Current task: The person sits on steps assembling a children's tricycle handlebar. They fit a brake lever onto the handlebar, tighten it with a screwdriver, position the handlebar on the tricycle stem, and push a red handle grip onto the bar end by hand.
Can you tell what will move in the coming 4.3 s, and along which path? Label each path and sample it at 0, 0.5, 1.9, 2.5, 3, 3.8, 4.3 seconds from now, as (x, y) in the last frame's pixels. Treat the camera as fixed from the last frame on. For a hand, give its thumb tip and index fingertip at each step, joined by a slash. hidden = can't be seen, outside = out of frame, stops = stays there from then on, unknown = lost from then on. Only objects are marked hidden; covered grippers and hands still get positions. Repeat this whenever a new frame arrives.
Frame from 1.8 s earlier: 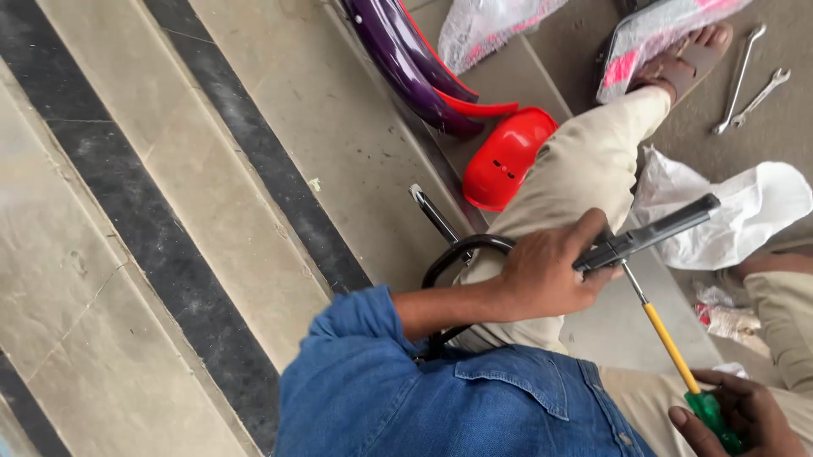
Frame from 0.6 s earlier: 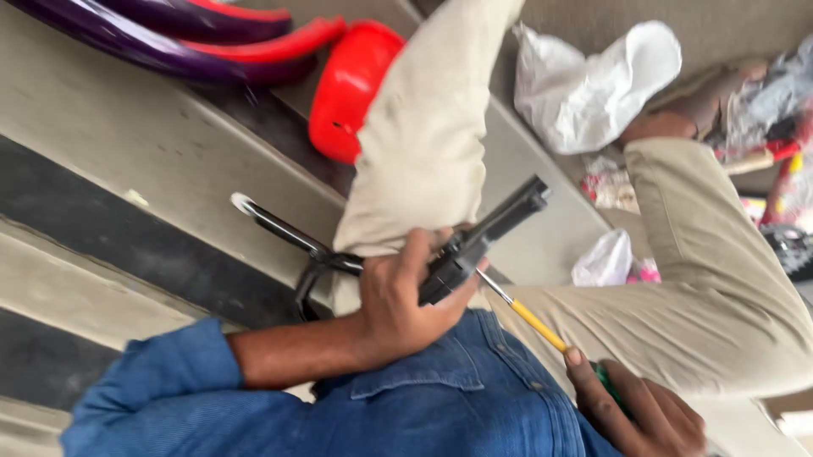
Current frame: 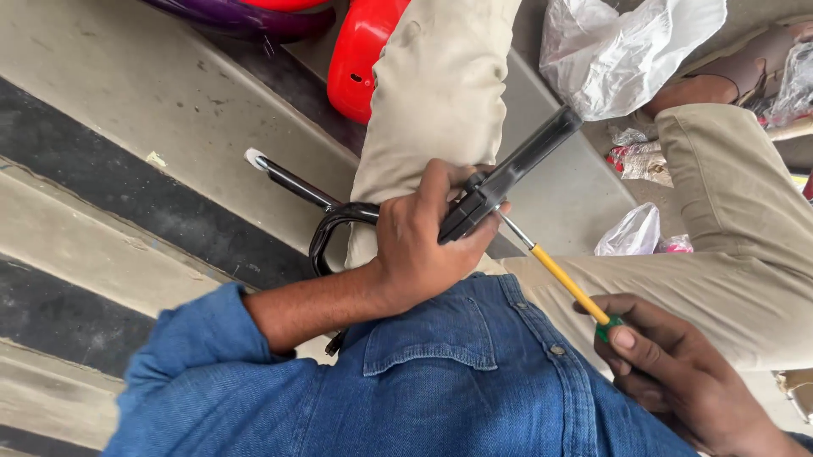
black handlebar with brake levers: (368, 213) (361, 219) (359, 215) (355, 253) (330, 292) (378, 231) (387, 122)
yellow and green screwdriver: (574, 291) (548, 302) (557, 312) (572, 246) (489, 252) stops
left hand: (499, 214)/(469, 183) (492, 217)/(461, 189) (498, 215)/(474, 191) (498, 260)/(464, 225) (453, 335)/(430, 305) (470, 237)/(470, 235) (513, 175)/(520, 158)
right hand: (620, 333)/(597, 320) (589, 332)/(578, 304) (611, 345)/(578, 312) (581, 226)/(597, 212) (553, 194)/(570, 181) (542, 250)/(525, 239) (605, 134)/(580, 125)

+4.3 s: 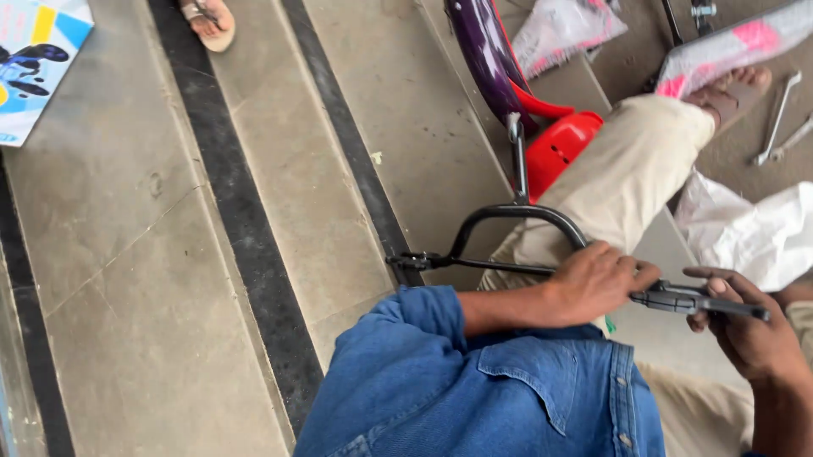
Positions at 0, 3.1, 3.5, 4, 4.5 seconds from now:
black handlebar with brake levers: (540, 213) (590, 214) (589, 236) (575, 237) (562, 237)
metal Allen key: hidden hidden (509, 178) (510, 204) (573, 225)
left hand: (631, 283)/(642, 271) (528, 151)/(529, 159) (527, 180)/(524, 188) (529, 191)/(526, 190) (580, 205)/(562, 195)
right hand: (717, 279)/(690, 274) (782, 311)/(792, 317) (750, 312)/(751, 331) (655, 346)/(675, 293) (613, 373)/(611, 352)

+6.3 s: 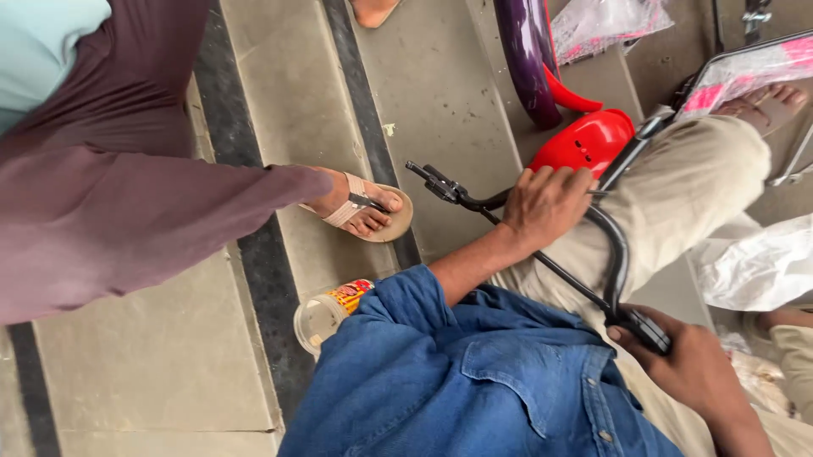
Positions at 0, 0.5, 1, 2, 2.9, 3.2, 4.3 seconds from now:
black handlebar with brake levers: (589, 213) (586, 210) (593, 223) (586, 230) (597, 239) (575, 231) (588, 223)
metal Allen key: (597, 193) (594, 191) (594, 198) (741, 335) (661, 356) hidden hidden
left hand: (591, 188)/(576, 185) (589, 192)/(574, 187) (591, 204)/(576, 198) (547, 233)/(532, 225) (618, 311)/(614, 236) (652, 336)/(673, 269) (706, 297)/(709, 257)
right hand: (609, 327)/(622, 309) (623, 344)/(638, 315) (636, 352)/(652, 321) (702, 333)/(708, 320) (685, 373)/(676, 365) (736, 392)/(724, 381) (637, 385)/(639, 383)

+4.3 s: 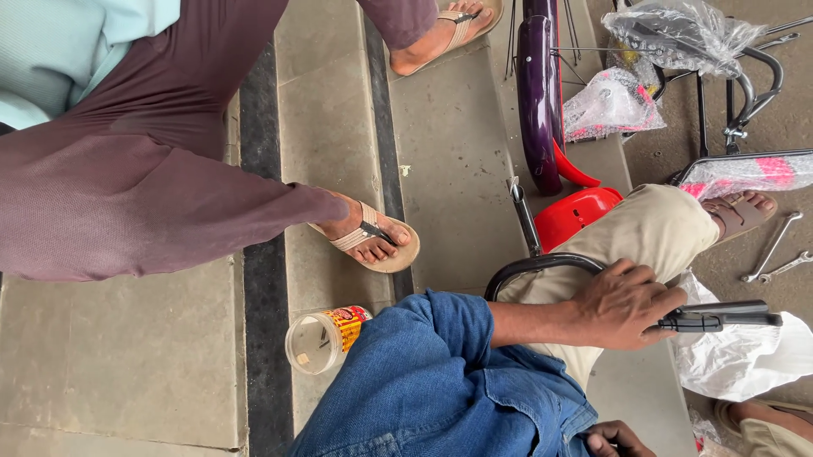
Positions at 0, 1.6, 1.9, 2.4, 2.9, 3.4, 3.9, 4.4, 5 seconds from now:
black handlebar with brake levers: (572, 260) (570, 282) (562, 267) (607, 279) (604, 269) (600, 266) (598, 265) (600, 262) (589, 259)
metal Allen key: hidden hidden (667, 347) (671, 351) (668, 343) (691, 360) (692, 352) (627, 352) (656, 346)
left hand: (669, 337)/(673, 300) (661, 369)/(677, 336) (618, 332)/(642, 306) (653, 343)/(659, 313) (651, 340)/(658, 310) (644, 335)/(665, 310) (640, 329)/(665, 308) (637, 323)/(672, 309) (631, 315)/(673, 296)

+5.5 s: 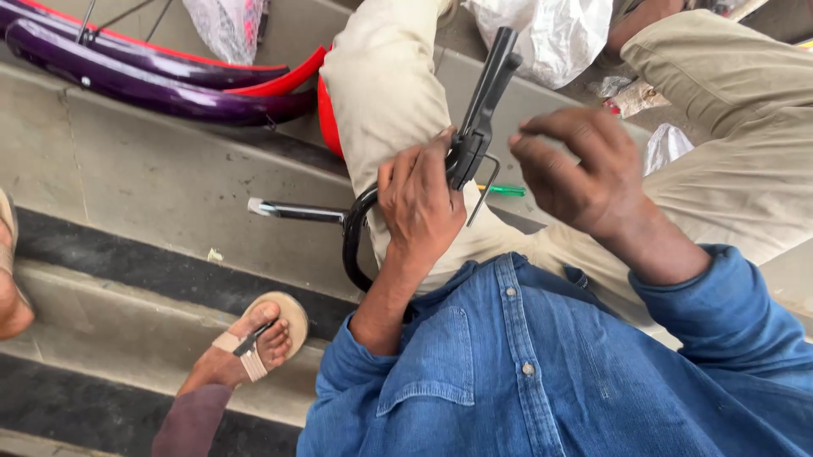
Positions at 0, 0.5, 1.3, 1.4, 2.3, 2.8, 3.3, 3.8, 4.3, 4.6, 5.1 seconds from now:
metal Allen key: (488, 185) (493, 153) (504, 137) (508, 136) (500, 163) (510, 165) (517, 111) (498, 173) (509, 162) (522, 130) (515, 114)
left hand: (439, 173)/(446, 128) (447, 163)/(446, 126) (455, 163)/(450, 123) (455, 161)/(450, 121) (459, 154)/(447, 118) (454, 159)/(451, 116) (451, 158)/(443, 118) (451, 158)/(448, 116) (456, 154)/(447, 118) (449, 163)/(450, 119) (451, 154)/(447, 116)
right hand: (519, 147)/(520, 138) (465, 207)/(481, 188) (516, 95)/(501, 87) (514, 102)/(502, 100) (473, 204)/(482, 199) (489, 193)/(546, 140) (537, 80)/(535, 68) (471, 227)/(476, 217) (492, 199)/(521, 188) (533, 97)/(534, 101) (533, 62)/(517, 93)

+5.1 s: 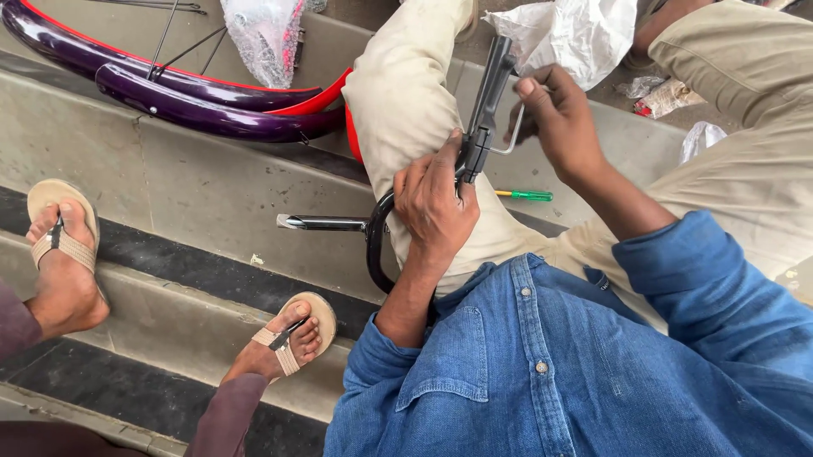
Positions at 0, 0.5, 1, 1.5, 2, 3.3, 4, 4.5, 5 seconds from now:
black handlebar with brake levers: (386, 204) (390, 218) (392, 210) (390, 215) (388, 219) (390, 225) (395, 205) (387, 203) (371, 192)
metal Allen key: (517, 127) (508, 155) (496, 162) (501, 193) (502, 193) (501, 167) (503, 162) (504, 159) (510, 128)
left hand: (460, 167)/(452, 132) (471, 172)/(459, 143) (481, 174)/(464, 144) (487, 176)/(464, 145) (480, 179)/(459, 148) (478, 185)/(463, 152) (479, 160)/(460, 124) (472, 155)/(455, 123) (459, 138)/(431, 102)
right hand: (529, 80)/(518, 108) (498, 180)/(518, 107) (503, 166)/(498, 182) (513, 161)/(490, 206) (497, 219)/(520, 181) (502, 180)/(512, 141) (511, 118)/(503, 150) (507, 116)/(498, 152) (517, 85)/(504, 119)

